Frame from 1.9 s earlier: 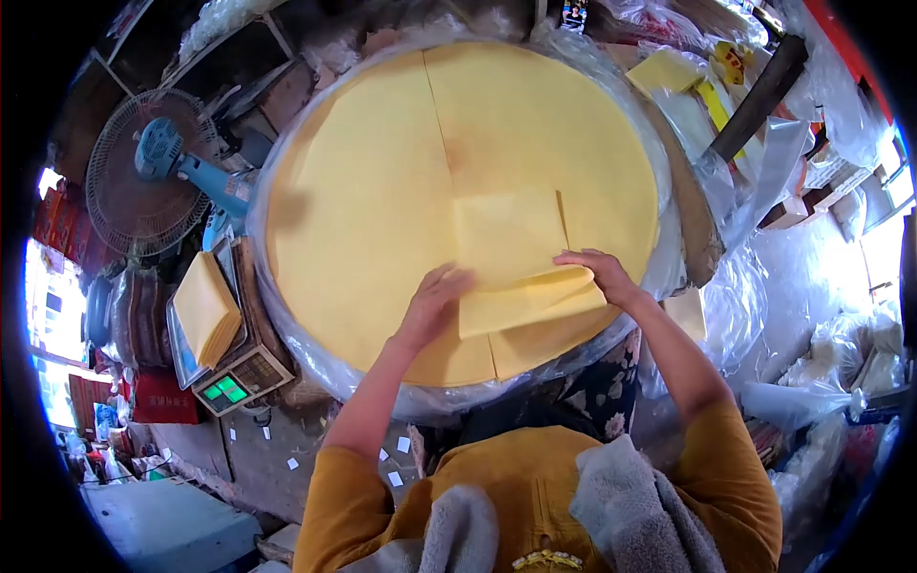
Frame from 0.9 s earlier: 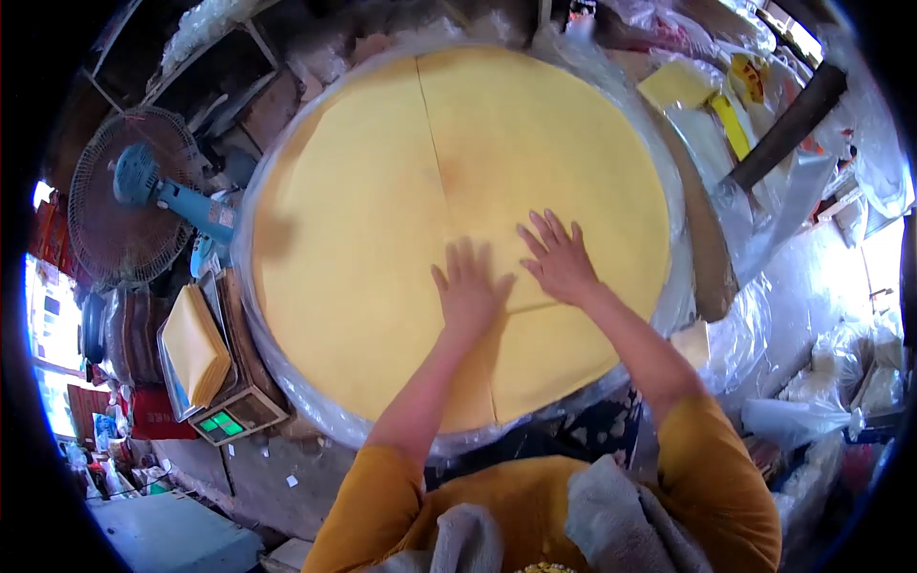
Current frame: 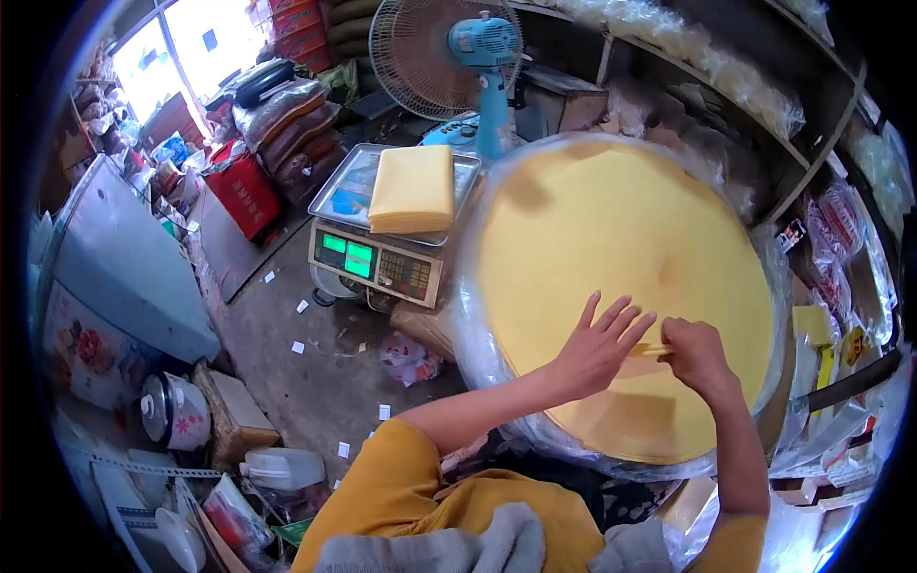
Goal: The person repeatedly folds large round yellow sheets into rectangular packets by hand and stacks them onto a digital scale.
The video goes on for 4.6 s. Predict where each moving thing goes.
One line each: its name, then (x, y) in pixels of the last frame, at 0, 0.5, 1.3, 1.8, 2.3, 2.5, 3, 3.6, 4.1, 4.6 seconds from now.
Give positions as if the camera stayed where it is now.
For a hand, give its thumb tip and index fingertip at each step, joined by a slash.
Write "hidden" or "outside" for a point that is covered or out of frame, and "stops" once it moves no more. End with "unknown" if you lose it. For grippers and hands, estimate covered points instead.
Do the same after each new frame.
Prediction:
folded yellow sheet packet: (645, 355) (570, 247) (447, 159) (416, 174) (423, 180) stops
large round yellow sheet: (595, 251) (595, 251) (595, 251) (595, 251) (595, 251) (595, 251) (595, 251) (571, 271) stops
left hand: (617, 351)/(647, 315) (531, 277)/(533, 251) (405, 185)/(393, 151) (385, 185)/(375, 168) (490, 319)/(506, 298) (502, 360)/(519, 345) (530, 404)/(550, 402) (561, 398)/(561, 402) (560, 399)/(558, 405) (562, 406)/(562, 411)
right hand: (666, 357)/(674, 343) (625, 303)/(640, 280) (601, 305)/(614, 281) (646, 399)/(648, 385) (567, 418)/(575, 411) (565, 423)/(570, 415) (565, 427)/(569, 421) (582, 409)/(579, 401) stops

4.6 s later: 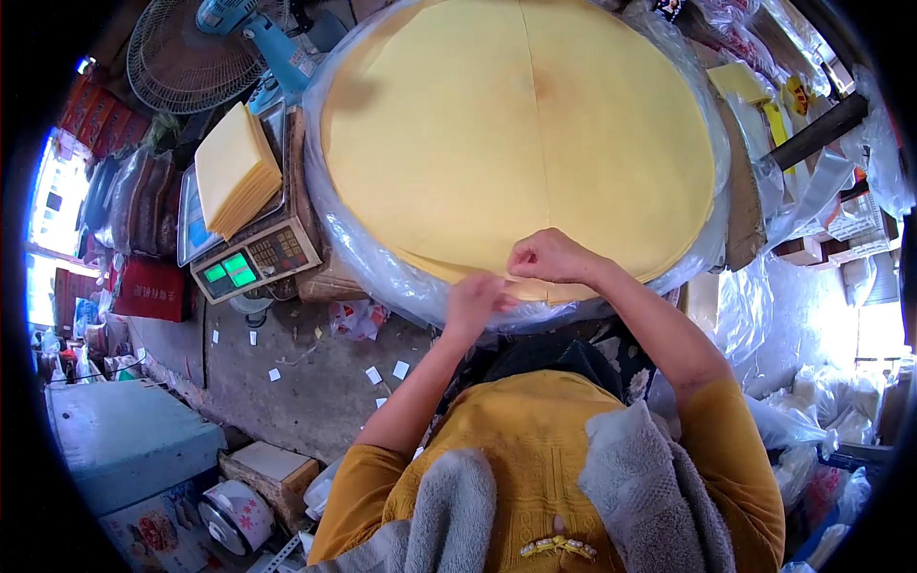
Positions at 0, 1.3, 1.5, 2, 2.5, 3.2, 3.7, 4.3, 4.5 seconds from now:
large round yellow sheet: (437, 140) (437, 141) (438, 140) (438, 139) (438, 141) (445, 126) (444, 126) (433, 121) (429, 127)
left hand: (498, 278)/(503, 283) (498, 279)/(504, 285) (499, 280)/(504, 285) (505, 280)/(504, 288) (506, 287)/(503, 292) (515, 289)/(520, 276) (535, 296)/(536, 283) (473, 275)/(472, 262) (402, 198)/(375, 187)
right hand: (515, 274)/(517, 270) (510, 279)/(520, 272) (508, 280)/(517, 273) (509, 268)/(515, 267) (508, 272)/(512, 268) (519, 265)/(522, 265) (501, 238)/(500, 232) (499, 153)/(503, 152) (443, 177)/(445, 167)

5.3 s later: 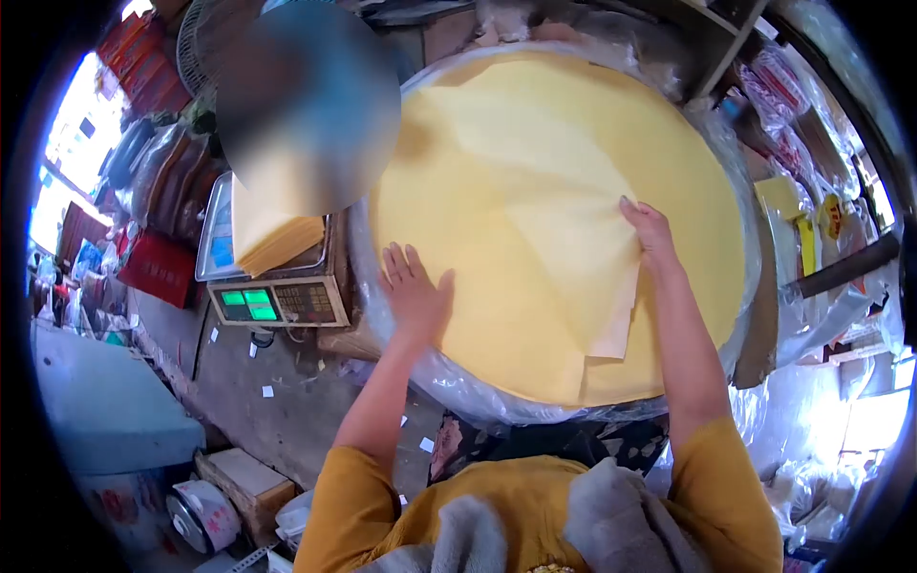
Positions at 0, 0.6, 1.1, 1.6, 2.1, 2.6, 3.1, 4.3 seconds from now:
large round yellow sheet: (545, 201) (584, 163) (553, 159) (655, 167) (731, 162) (719, 153) (638, 257) (620, 245)
left hand: (446, 274)/(405, 248) (557, 304)/(542, 269) (474, 158)/(462, 132) (483, 142)/(463, 127) (568, 148)/(554, 125) (534, 129)/(519, 112) (535, 187)/(523, 183) (506, 270)/(493, 234)
right hand: (622, 202)/(618, 207) (662, 156)/(661, 159) (568, 132)/(584, 143) (760, 192)/(756, 190) (858, 191)/(854, 194) (702, 239)/(675, 209) (660, 383)/(659, 365) (668, 361)/(680, 323)

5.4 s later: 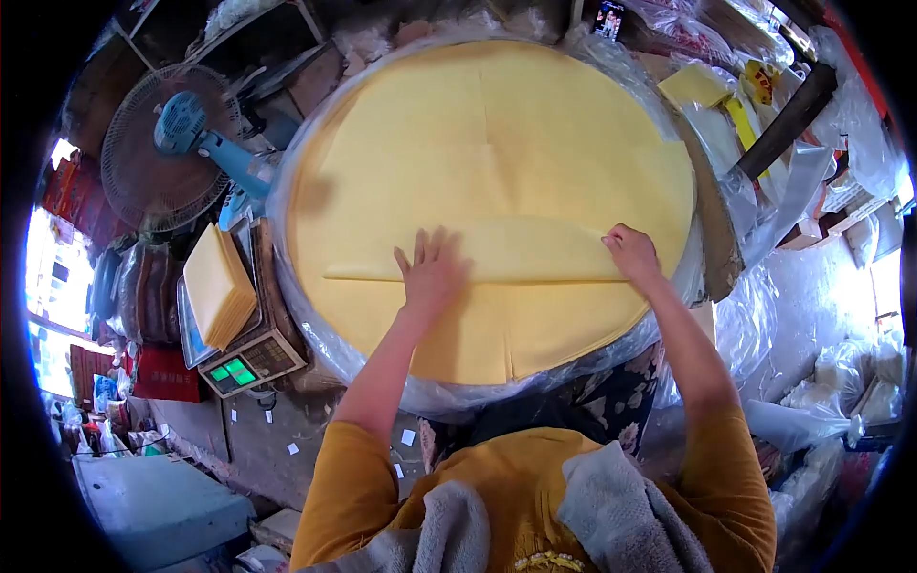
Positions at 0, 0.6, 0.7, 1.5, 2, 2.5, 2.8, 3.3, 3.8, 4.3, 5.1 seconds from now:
large round yellow sheet: (494, 186) (504, 170) (503, 168) (500, 194) (493, 218) (492, 218) (494, 224) (521, 211) (496, 226) (510, 227) (512, 216)
left hand: (467, 264)/(456, 236) (392, 256)/(380, 230) (351, 245)/(340, 224) (359, 162)/(357, 148) (345, 188)/(346, 180) (463, 189)/(441, 160) (456, 197)/(435, 167) (460, 241)/(474, 211) (459, 317)/(484, 286) (469, 290)/(460, 284) (473, 292)/(461, 285)
right hand: (607, 240)/(612, 239) (626, 250)/(621, 228) (648, 231)/(642, 210) (650, 159)/(653, 146) (670, 220)/(642, 201) (548, 203)/(532, 174) (574, 204)/(567, 181) (635, 244)/(642, 241) (589, 289)/(556, 269) (569, 280)/(575, 269) (562, 229)/(569, 229)

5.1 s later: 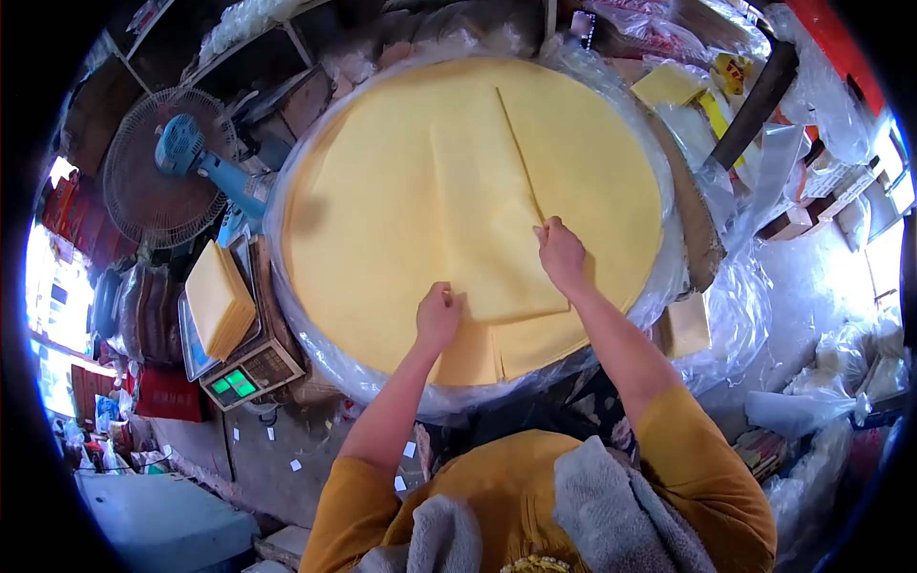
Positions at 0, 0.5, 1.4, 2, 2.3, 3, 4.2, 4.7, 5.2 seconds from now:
large round yellow sheet: (494, 222) (488, 229) (486, 214) (500, 243) (494, 243) (493, 245) (488, 244) (494, 242) (485, 245)
left hand: (461, 296)/(449, 290) (459, 307)/(442, 291) (437, 189)/(430, 179) (432, 206)/(440, 193) (482, 313)/(477, 277) (490, 276)/(477, 244) (444, 271)/(438, 260) (476, 249)/(458, 222) (487, 252)/(464, 225)
right hand: (542, 231)/(550, 231) (525, 243)/(527, 220) (521, 171)/(527, 162) (523, 172)/(519, 166) (543, 245)/(556, 225) (516, 259)/(513, 228) (536, 246)/(546, 252) (534, 243)/(546, 245) (504, 241)/(495, 212)

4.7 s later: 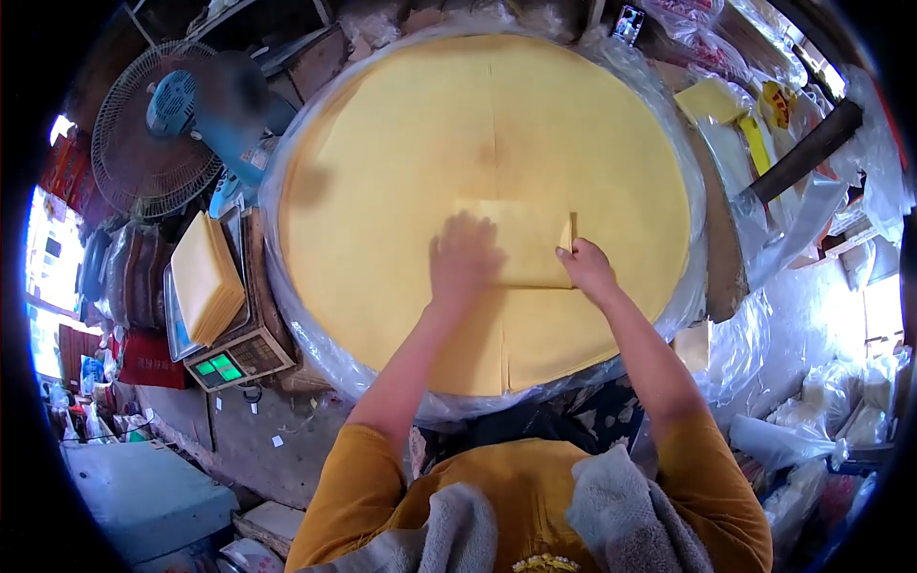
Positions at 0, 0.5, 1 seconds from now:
large round yellow sheet: (516, 245) (505, 245) (518, 319)
left hand: (497, 252)/(480, 219) (507, 254)/(484, 220) (480, 324)/(463, 274)
right hand: (558, 251)/(569, 253) (525, 243)/(520, 211) (528, 295)/(529, 265)

